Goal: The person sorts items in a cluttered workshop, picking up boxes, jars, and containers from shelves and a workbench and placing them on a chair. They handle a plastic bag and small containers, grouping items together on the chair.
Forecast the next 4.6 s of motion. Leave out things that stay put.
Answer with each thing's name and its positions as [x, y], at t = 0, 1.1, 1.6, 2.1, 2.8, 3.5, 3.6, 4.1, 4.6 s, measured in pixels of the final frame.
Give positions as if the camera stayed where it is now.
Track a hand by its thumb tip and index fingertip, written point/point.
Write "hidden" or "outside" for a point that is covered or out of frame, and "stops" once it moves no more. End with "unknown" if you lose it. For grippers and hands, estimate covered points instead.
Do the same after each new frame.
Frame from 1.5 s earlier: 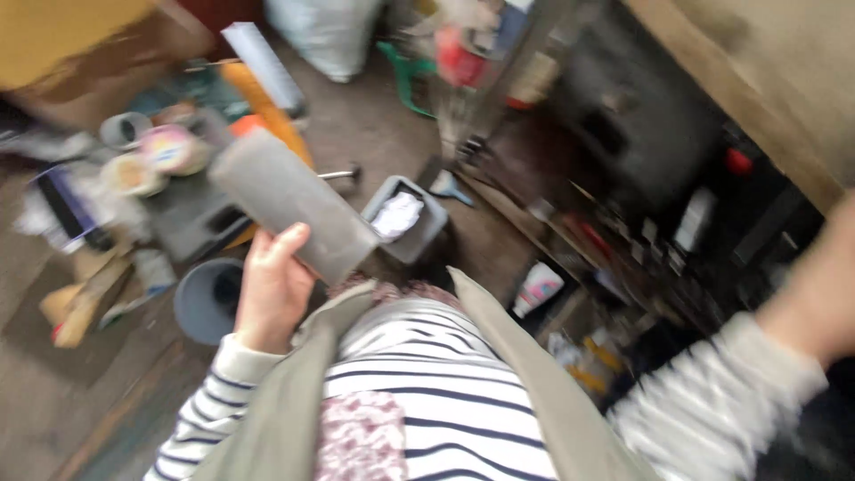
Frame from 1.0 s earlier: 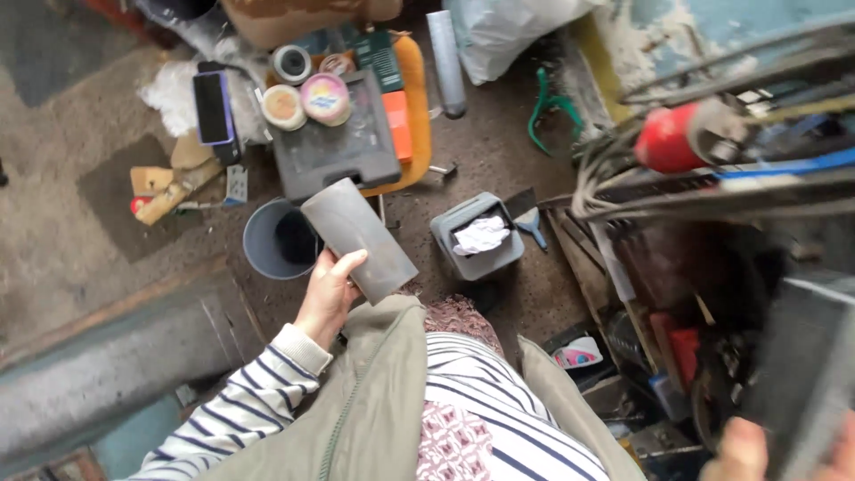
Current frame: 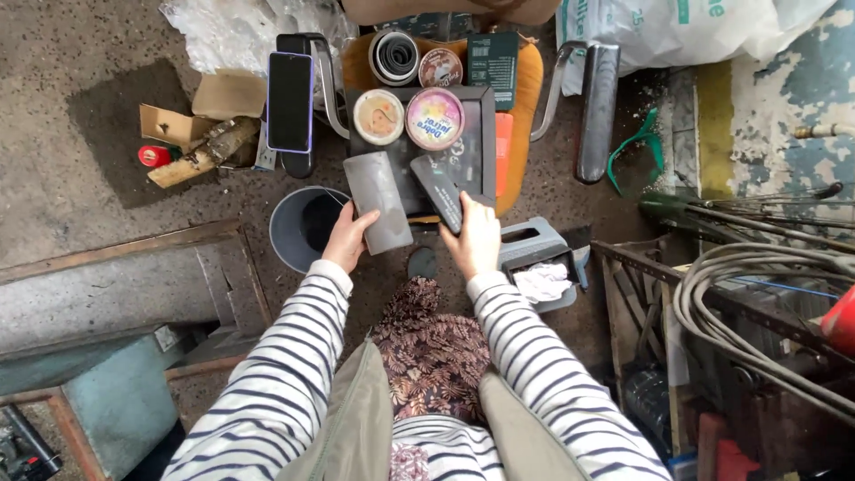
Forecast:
black box with white lettering: [438, 192] [414, 193] stops
left hand: [383, 206]/[355, 196] [371, 198]/[345, 179] [617, 390]/[631, 353] outside outside outside outside outside outside
right hand: [441, 227]/[463, 193] [496, 276]/[523, 248] [664, 452]/[701, 445] outside outside outside outside outside outside

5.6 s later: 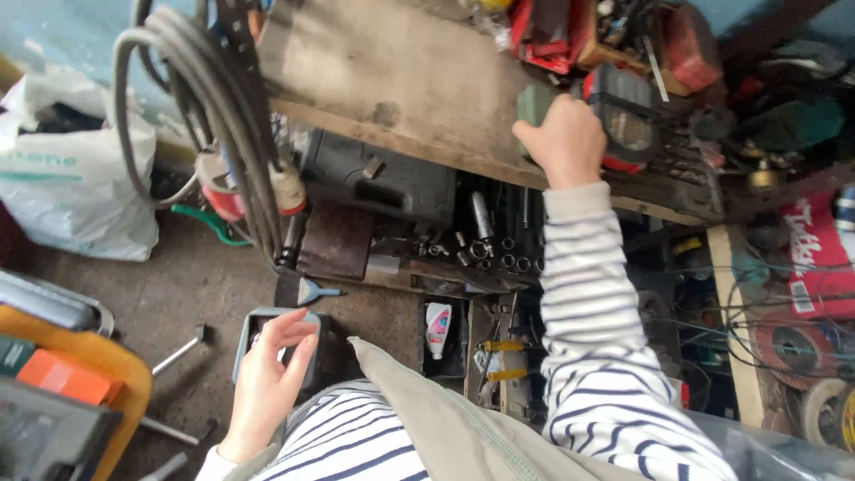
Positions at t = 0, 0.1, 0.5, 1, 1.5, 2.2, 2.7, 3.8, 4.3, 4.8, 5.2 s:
small green case: [534, 114] [537, 117] [348, 279] [99, 421] [7, 464] [2, 471] stops
small clear plastic box: hidden hidden hidden hidden hidden hidden hidden outside outside [529, 33] [357, 226]
left hand: [310, 340]/[304, 314] [301, 351]/[295, 323] [216, 389]/[208, 359] outside outside outside [22, 478]/[30, 448] [244, 340]/[245, 319] [263, 339]/[263, 317] [259, 348]/[262, 326] [241, 376]/[246, 347]
right hand: [522, 124]/[558, 124] [525, 132]/[560, 113] [342, 308]/[344, 255] [79, 449]/[90, 405] outside/[4, 450] [20, 472]/[15, 451] [202, 374]/[201, 368] outside outside [541, 72]/[535, 90] [391, 263]/[387, 265]

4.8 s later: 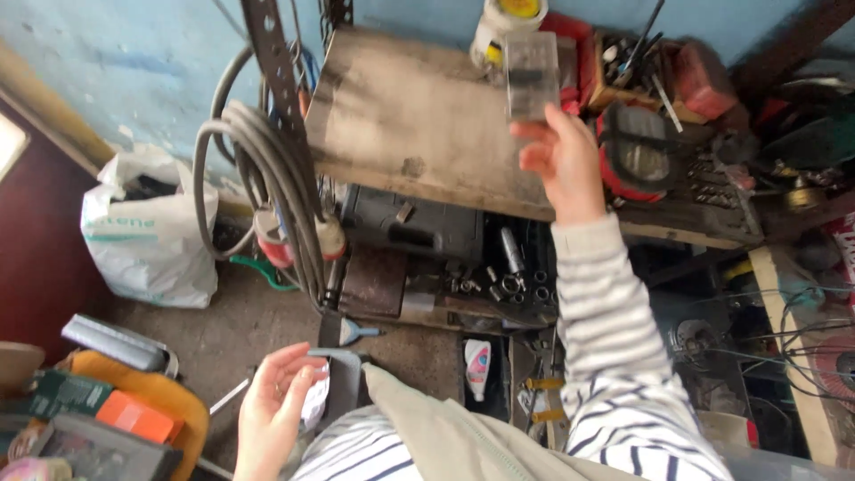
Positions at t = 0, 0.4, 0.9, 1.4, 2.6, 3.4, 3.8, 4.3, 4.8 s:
small clear plastic box: [532, 76] [391, 254] [166, 406] outside outside hidden hidden hidden hidden
white jar with yellow label: [505, 29] [505, 29] [505, 29] [505, 29] [505, 29] [505, 29] [505, 29] [508, 16] [492, 10]
left hand: [306, 370]/[309, 350] [291, 395]/[295, 369] [139, 478]/[165, 445] outside outside [114, 423]/[99, 422] [296, 375]/[292, 364] [295, 368]/[282, 358] [283, 369]/[272, 361]
right hand: [547, 107]/[544, 122] [422, 288]/[418, 290] [213, 422]/[209, 424] outside outside/[166, 470] [307, 344]/[307, 333] [451, 189]/[451, 188] [490, 10]/outside [466, 13]/outside

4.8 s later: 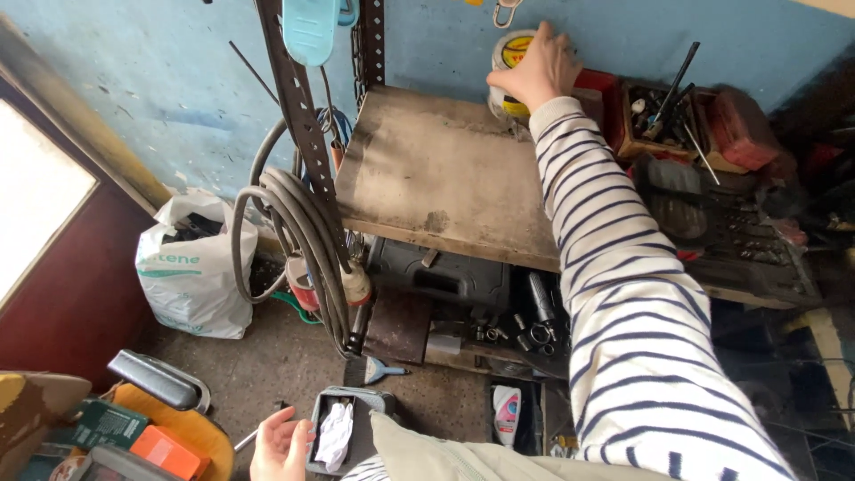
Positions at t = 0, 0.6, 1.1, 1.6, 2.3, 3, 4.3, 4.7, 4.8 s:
white jar with yellow label: [516, 75] [455, 153] [210, 381] [54, 465] [61, 471] [75, 469] stops
left hand: [305, 422]/[295, 412] [294, 432]/[286, 416] outside/[191, 479] outside outside outside [276, 424]/[281, 410] [301, 403]/[303, 392] [307, 402]/[307, 391]
right hand: [490, 79]/[546, 23] [466, 146]/[487, 91] [219, 402]/[199, 317] outside/[24, 440] outside/[7, 462] [104, 471]/[109, 416] [453, 267]/[452, 263] [534, 107]/[526, 100] [523, 117]/[521, 105]

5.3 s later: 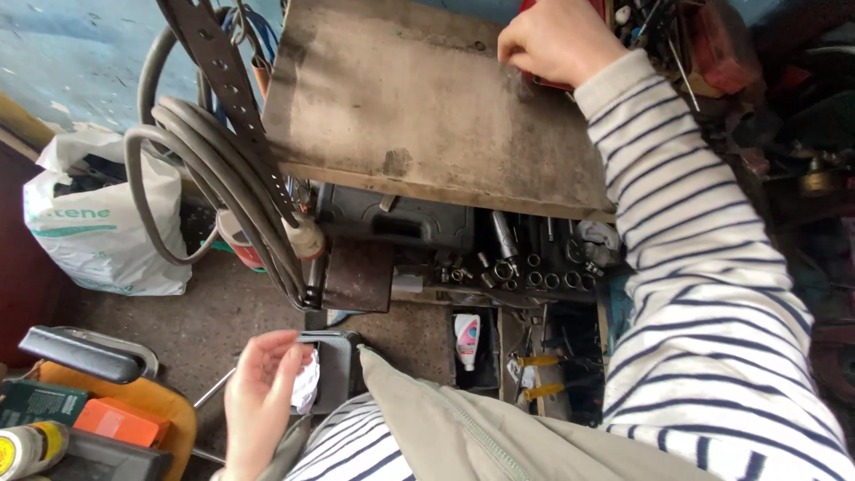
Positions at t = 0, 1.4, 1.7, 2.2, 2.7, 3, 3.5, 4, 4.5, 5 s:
small clear plastic bag: hidden [508, 277] [508, 320] [478, 363] [449, 335] [440, 333] [452, 326] [452, 322] [448, 322] [393, 253]
left hand: [297, 350]/[295, 337] [474, 284]/[477, 263] [470, 315]/[475, 295] [479, 323]/[475, 314] [426, 280]/[431, 275] [420, 276]/[426, 270] [434, 278]/[439, 268] [440, 277]/[440, 265] [417, 266]/[415, 258] [384, 275]/[398, 251]
right hand: [513, 52]/[507, 58] [532, 212]/[538, 204] [516, 269]/[525, 238] [479, 301]/[493, 261] [457, 294]/[455, 285] [469, 286]/[452, 287] [486, 262]/[482, 258] [454, 284]/[458, 277] [449, 300]/[453, 285] [396, 318]/[393, 290]

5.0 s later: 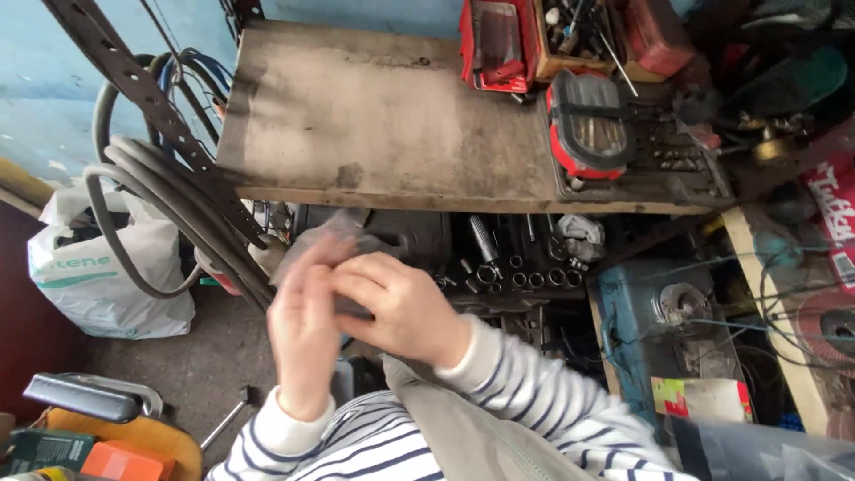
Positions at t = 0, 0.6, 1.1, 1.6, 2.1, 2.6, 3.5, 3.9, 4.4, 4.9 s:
small clear plastic bag: [321, 247] [328, 327] [320, 311] [255, 359] [106, 469] outside outside outside outside outside
small dark ring: [423, 60] [424, 60] hidden hidden hidden outside outside outside outside outside
left hand: [321, 272]/[336, 249] [305, 308]/[310, 309] [301, 314]/[307, 285] [240, 378]/[236, 338] [93, 480]/[84, 447] outside outside outside outside outside
right hand: [333, 311]/[329, 284] [434, 52]/[422, 46] unknown

